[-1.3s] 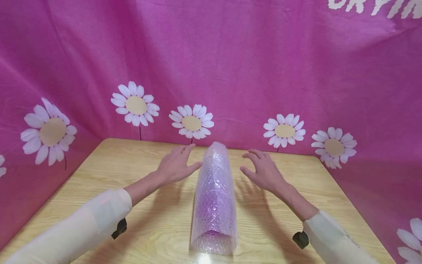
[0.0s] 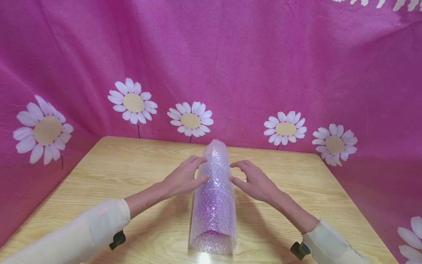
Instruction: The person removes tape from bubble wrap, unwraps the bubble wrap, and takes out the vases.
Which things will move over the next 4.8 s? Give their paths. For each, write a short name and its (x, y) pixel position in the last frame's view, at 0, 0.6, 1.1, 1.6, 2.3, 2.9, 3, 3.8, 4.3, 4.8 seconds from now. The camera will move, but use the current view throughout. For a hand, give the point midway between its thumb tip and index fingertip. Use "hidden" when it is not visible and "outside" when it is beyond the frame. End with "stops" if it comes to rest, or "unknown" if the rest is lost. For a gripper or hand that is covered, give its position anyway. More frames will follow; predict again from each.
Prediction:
left hand: (211, 167) (215, 171) (217, 174) stops
right hand: (232, 171) (226, 177) (222, 181) (217, 191) (223, 190) (223, 188) (224, 187) (223, 185) stops

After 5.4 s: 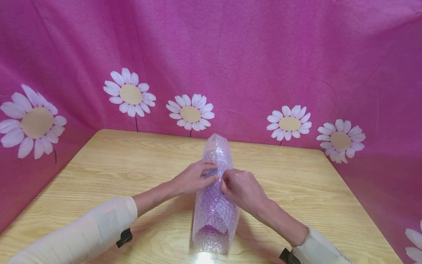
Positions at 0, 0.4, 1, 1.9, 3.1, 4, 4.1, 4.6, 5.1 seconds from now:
right hand: (226, 180) (227, 179) (231, 180) (239, 179) (237, 178) (228, 159) (226, 157) stops

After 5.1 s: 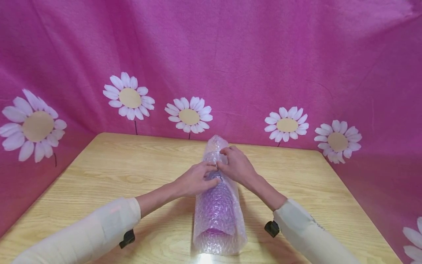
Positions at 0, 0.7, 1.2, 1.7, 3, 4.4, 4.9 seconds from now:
right hand: (222, 156) (224, 156) (224, 159) (226, 157) (226, 156) (225, 151) (229, 149)

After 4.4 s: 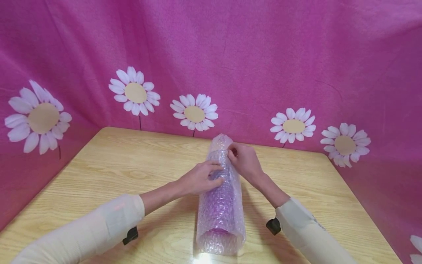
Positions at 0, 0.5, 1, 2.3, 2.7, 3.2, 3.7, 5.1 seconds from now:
clear bubble wrap sheet: (221, 196) (221, 196) (223, 196) (235, 200) (236, 201) (236, 201) (237, 202) hidden
right hand: (231, 151) (234, 149) (239, 150) (254, 162) (257, 166) (260, 169) (264, 172) (270, 169)

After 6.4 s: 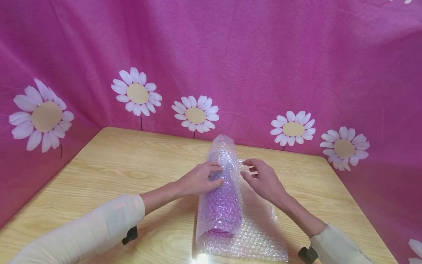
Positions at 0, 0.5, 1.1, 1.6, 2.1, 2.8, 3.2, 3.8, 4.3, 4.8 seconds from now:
clear bubble wrap sheet: (237, 204) (237, 204) (236, 204) (235, 204) (233, 204) (228, 203) (226, 203) stops
right hand: (244, 166) (233, 173) (231, 176) (228, 175) (225, 175) (213, 173) (207, 172) (196, 172) (204, 168) (221, 167)

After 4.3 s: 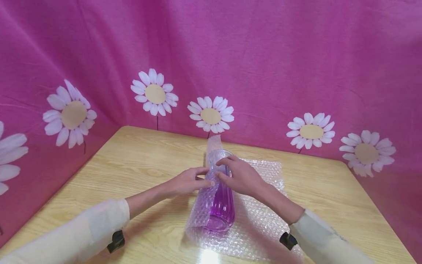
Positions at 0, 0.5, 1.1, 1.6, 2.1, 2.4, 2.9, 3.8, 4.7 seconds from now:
left hand: (216, 174) (216, 174) (216, 173) (216, 173) (216, 173) (216, 173) (215, 172) (214, 166) (198, 166)
right hand: (219, 168) (236, 168) (244, 176) (249, 184) (252, 190) (253, 196) (253, 199) stops

